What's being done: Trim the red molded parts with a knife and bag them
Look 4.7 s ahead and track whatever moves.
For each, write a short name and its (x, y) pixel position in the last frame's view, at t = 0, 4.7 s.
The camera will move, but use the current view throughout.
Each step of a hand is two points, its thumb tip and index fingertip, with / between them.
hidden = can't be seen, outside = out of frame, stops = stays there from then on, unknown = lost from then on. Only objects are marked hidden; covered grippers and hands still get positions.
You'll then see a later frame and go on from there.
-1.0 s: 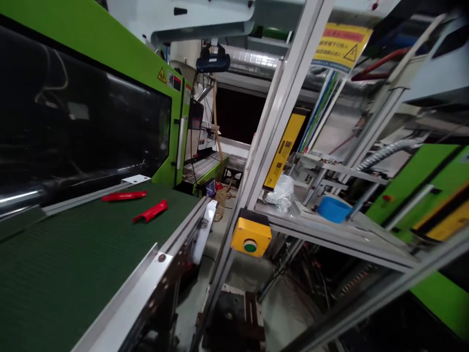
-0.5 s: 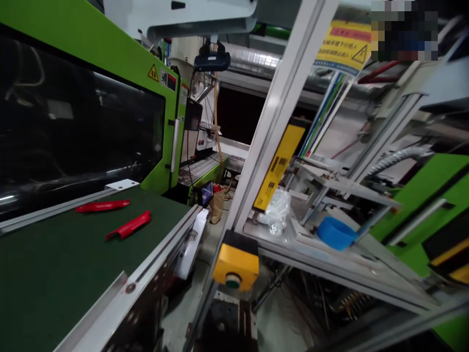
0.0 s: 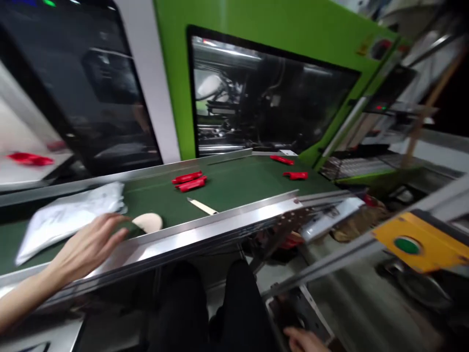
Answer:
red molded plastic part: (296, 176) (162, 291)
left hand: (127, 227)/(129, 219) (49, 318)/(78, 294)
right hand: (277, 317)/(275, 311) (173, 233)/(173, 225)

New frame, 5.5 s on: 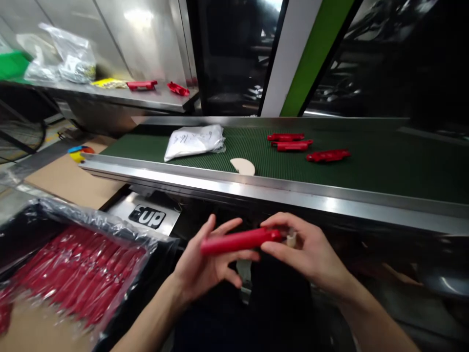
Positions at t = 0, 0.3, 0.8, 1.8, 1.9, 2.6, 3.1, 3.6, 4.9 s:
red molded plastic part: (240, 241) (233, 262) (208, 274) (211, 264) (211, 266) (207, 257) (207, 242) (208, 250) (214, 264)
cream-handled trimming knife: (291, 238) (262, 289) (248, 243) (228, 226) (228, 226) (221, 256) (231, 268) (243, 239) (262, 237)
left hand: (220, 221)/(244, 224) (214, 240)/(221, 231) (208, 243)/(219, 243) (212, 236)/(226, 242) (212, 237)/(226, 242) (210, 225)/(219, 229) (206, 214)/(214, 215) (218, 223)/(221, 226) (228, 248)/(232, 249)
right hand: (263, 244)/(262, 233) (241, 292)/(249, 274) (244, 248)/(231, 233) (246, 240)/(227, 225) (247, 241)/(227, 227) (245, 267)/(224, 257) (251, 274)/(228, 267) (260, 252)/(240, 241) (260, 248)/(240, 235)

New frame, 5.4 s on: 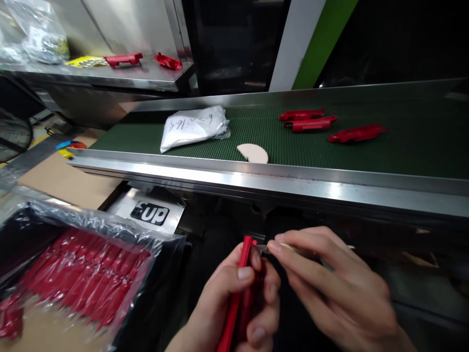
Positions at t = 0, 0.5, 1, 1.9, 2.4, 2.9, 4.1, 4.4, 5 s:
red molded plastic part: (238, 293) (242, 294) (246, 297) (249, 167) (259, 127) (256, 136) stops
red molded plastic part: (356, 134) (356, 134) (356, 134) (356, 134) (352, 117) (251, 233) (248, 282) (245, 283) (233, 245)
cream-handled trimming knife: (302, 250) (305, 247) (311, 245) (389, 185) (408, 121) hidden (265, 228) (262, 237) (260, 295)
left hand: (251, 264)/(267, 277) (251, 261)/(267, 275) (250, 254)/(269, 282) (278, 167)/(273, 160) (277, 123)/(276, 107) (263, 203)/(253, 195) (242, 239)/(258, 238) (237, 236)/(250, 234) (227, 208)/(237, 202)
right hand: (297, 261)/(271, 249) (294, 261)/(271, 248) (307, 256)/(285, 242) (375, 192)/(383, 161) (367, 126)/(356, 129) unknown

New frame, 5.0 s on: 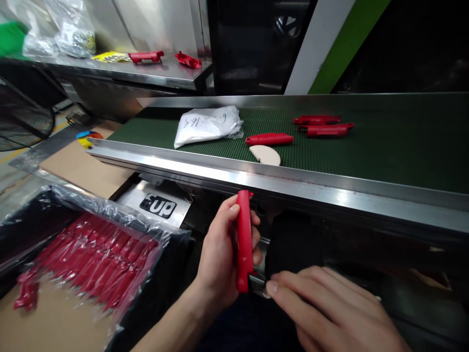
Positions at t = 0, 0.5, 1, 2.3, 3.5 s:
red molded plastic part: (244, 241) (246, 264) (257, 274) (265, 279) (272, 318)
cream-handled trimming knife: (269, 290) (316, 245) (321, 238) (317, 239) (342, 233)
left hand: (241, 205)/(250, 200) (264, 228)/(261, 232) (277, 245)/(267, 245) (283, 272)/(286, 273) (279, 281)/(324, 337)
right hand: (303, 298)/(270, 290) (316, 260)/(287, 240) (313, 254)/(291, 234) (323, 254)/(300, 234) (342, 252)/(330, 232)

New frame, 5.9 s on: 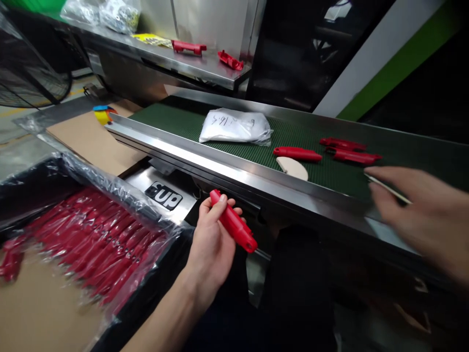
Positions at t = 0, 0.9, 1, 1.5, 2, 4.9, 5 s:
red molded plastic part: (234, 222) (228, 205) (229, 204) (223, 201) (215, 200) (240, 231) (239, 230)
left hand: (228, 195)/(223, 198) (206, 199)/(208, 195) (204, 200)/(207, 195) (193, 194)/(205, 192) (188, 193)/(200, 191) (250, 224)/(244, 223) (252, 228)/(245, 220)

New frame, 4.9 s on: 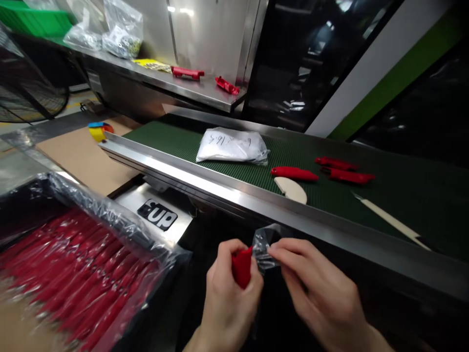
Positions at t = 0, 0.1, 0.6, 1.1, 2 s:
red molded plastic part: (242, 267) (241, 265) (281, 290) (309, 313) (238, 305)
small clear plastic bag: (265, 246) (268, 250) (298, 271) (276, 268) (234, 282)
left hand: (253, 259)/(246, 257) (255, 262)/(247, 253) (263, 292)/(264, 257) (268, 265)/(268, 272) (227, 288)/(226, 294)

